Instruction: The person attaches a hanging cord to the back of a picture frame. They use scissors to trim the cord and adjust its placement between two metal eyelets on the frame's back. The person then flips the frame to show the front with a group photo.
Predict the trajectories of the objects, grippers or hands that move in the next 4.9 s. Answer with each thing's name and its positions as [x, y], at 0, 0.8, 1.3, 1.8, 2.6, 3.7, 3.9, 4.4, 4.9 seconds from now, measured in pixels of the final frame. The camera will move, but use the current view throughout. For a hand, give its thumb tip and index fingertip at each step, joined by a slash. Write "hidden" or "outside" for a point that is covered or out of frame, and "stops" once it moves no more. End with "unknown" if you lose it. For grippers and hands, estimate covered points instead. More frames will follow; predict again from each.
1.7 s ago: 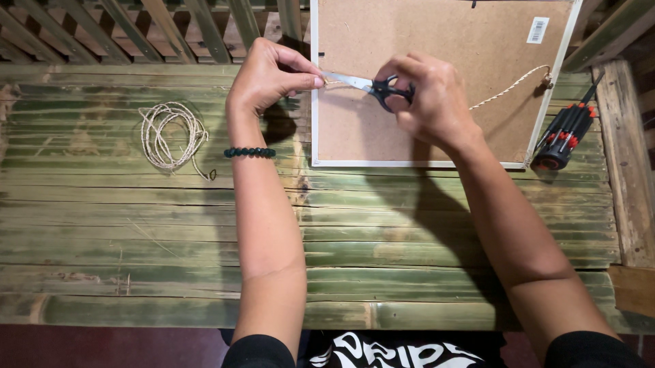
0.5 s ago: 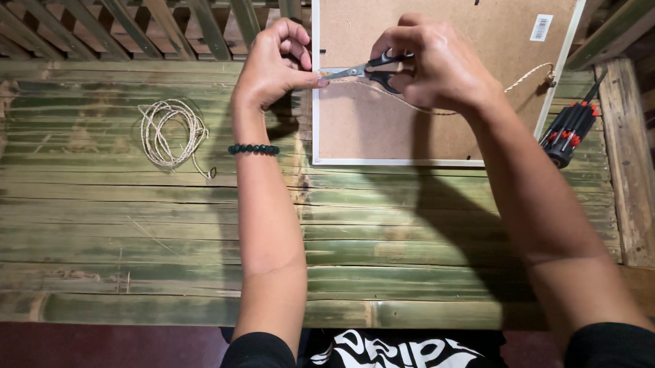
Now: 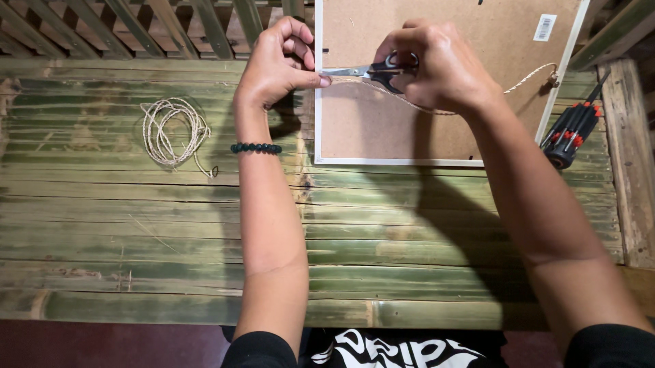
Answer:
black-handled scissors: [370, 72] [364, 72] [362, 67] [411, 19] [420, 30] [446, 20] [425, 35] [423, 37] [479, 24]
left hand: [326, 83]/[311, 41] [324, 87]/[312, 45] [322, 91]/[314, 45] [323, 72]/[322, 61] [275, 12]/[254, 0] [316, 32]/[304, 7] [306, 14]/outside [347, 33]/outside [393, 72]/[401, 56]
right hand: [406, 81]/[382, 64] [394, 84]/[378, 63] [393, 70]/[374, 59] [413, 34]/outside [423, 54]/[429, 19] [450, 44]/[450, 14] [439, 56]/[437, 26] [441, 62]/[435, 35] [474, 44]/[481, 18]

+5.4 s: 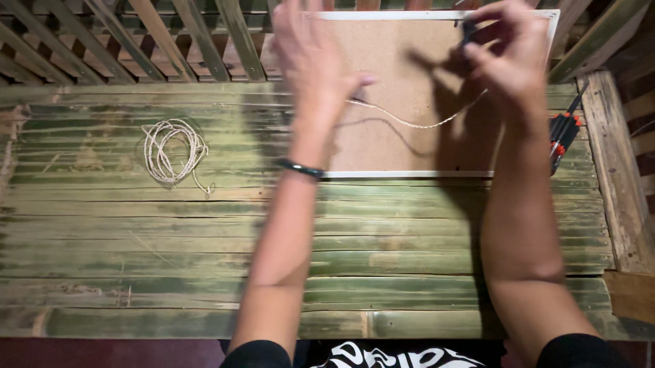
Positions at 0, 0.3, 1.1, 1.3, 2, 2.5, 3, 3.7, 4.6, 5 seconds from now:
white picture frame with brown backing: [420, 98] [420, 98] [417, 91] [417, 101] [409, 155] [411, 153] [410, 155] [416, 156] stops
black-handled scissors: [469, 34] [527, 16] [545, 31] [524, 27] [409, 59] [330, 87] [289, 116] [283, 117] [284, 123] [295, 113]
left hand: [371, 76]/outside [438, 124]/[469, 107] [302, 41]/[314, 54] [305, 37]/[306, 30] [313, 79]/[304, 79] [311, 40]/[326, 53] [309, 90]/[308, 91] [307, 99]/[310, 82] [306, 100]/[310, 82] [325, 82]/[313, 79]
right hand: [465, 48]/[471, 22] [514, 18]/outside [546, 37]/[550, 14] [523, 32]/[531, 8] [409, 68]/[413, 50] [374, 105]/[368, 85] [508, 87]/[508, 82] [385, 95]/[392, 64] [360, 102]/[342, 89] [364, 94]/[367, 78]

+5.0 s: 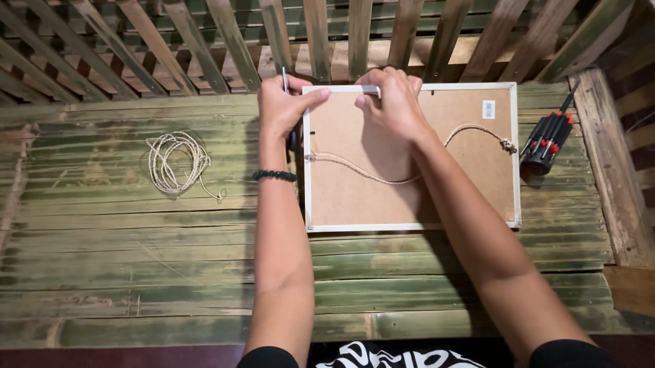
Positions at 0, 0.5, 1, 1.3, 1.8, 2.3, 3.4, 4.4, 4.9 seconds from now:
white picture frame with brown backing: [410, 156] [414, 156] [401, 152] [386, 151] [385, 149] [381, 150] [372, 152] [372, 155] [374, 157]
black-handled scissors: [291, 123] [290, 126] [280, 122] [269, 128] [266, 140] [265, 150] stops
left hand: [320, 91]/[308, 89] [289, 67]/[295, 79] [301, 81]/[293, 91] [283, 79]/[278, 90] [268, 98]/[262, 98] [396, 99]/[378, 64] [416, 126]/[436, 109] [347, 92]/[342, 83] [434, 140]/[423, 137]
right hand: [359, 101]/[361, 86] [360, 99]/[363, 85] [407, 82]/[411, 63] [483, 73]/[476, 67] [485, 69]/[478, 63] [486, 56]/[480, 51] [473, 72]/[469, 59] [457, 93]/[455, 77] [485, 75]/[488, 60]

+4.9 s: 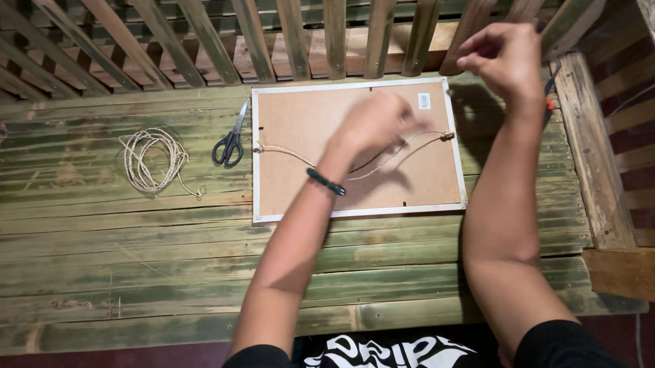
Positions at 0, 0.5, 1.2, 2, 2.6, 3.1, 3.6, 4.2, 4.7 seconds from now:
white picture frame with brown backing: [355, 148] [355, 147] [364, 100] [363, 96] stops
twisted hanging cord: [360, 177] [360, 177] [360, 177] [360, 177] [360, 177] [360, 177] [360, 177] [336, 135] [363, 90]
left hand: [413, 129]/[403, 127] [262, 101]/[246, 101] [242, 67]/[229, 36] [246, 58]/[233, 22] [245, 57]/[235, 23] stops
right hand: [464, 62]/[466, 47] [447, 80]/[454, 83] [490, 10]/[490, 8] [498, 11]/[498, 11] [435, 34]/[440, 29] [297, 220]/[272, 175] [292, 201]/[268, 165] [361, 119]/[347, 117] [451, 49]/[459, 42]

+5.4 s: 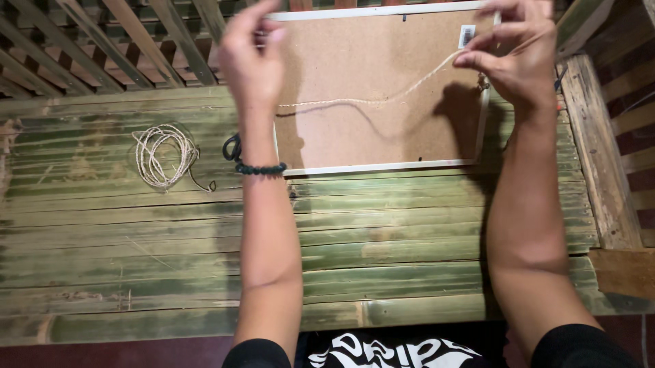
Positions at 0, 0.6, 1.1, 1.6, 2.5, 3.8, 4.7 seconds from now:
twisted hanging cord: [387, 100] [402, 52] [388, 23] [379, 11] [385, 6] stops
left hand: [288, 37]/[281, 9] [346, 52]/[347, 51] [358, 22]/[352, 27] [367, 14]/[362, 10] [376, 7]/[369, 9] outside [375, 4]/outside
right hand: [453, 61]/[464, 46] [472, 54]/[476, 57] [435, 35]/[438, 28] [393, 17]/[399, 19] [391, 9]/[395, 9] [462, 61]/[488, 30] [415, 42]/[411, 23]

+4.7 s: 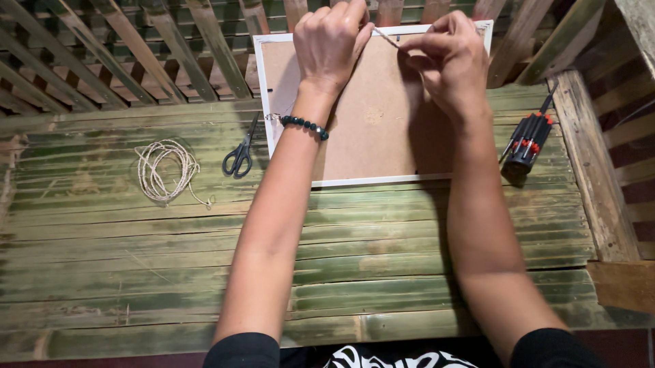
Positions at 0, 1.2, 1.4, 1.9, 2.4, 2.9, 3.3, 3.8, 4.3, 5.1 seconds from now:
twisted hanging cord: [376, 29] [380, 112] [380, 112] [380, 112] [380, 112] [380, 112] [380, 112] [380, 112] [384, 103] [400, 118]
left hand: [372, 24]/[356, 19] [458, 170]/[455, 101] [449, 197]/[437, 188] [459, 138]/[460, 70] [440, 150]/[459, 129] [435, 142]/[442, 139] [415, 193]/[437, 179] [411, 169]/[428, 136] [363, 81]/[360, 92] [376, 105]/[373, 105]
right hand: [410, 59]/[406, 41] [483, 37]/[481, 40] stops

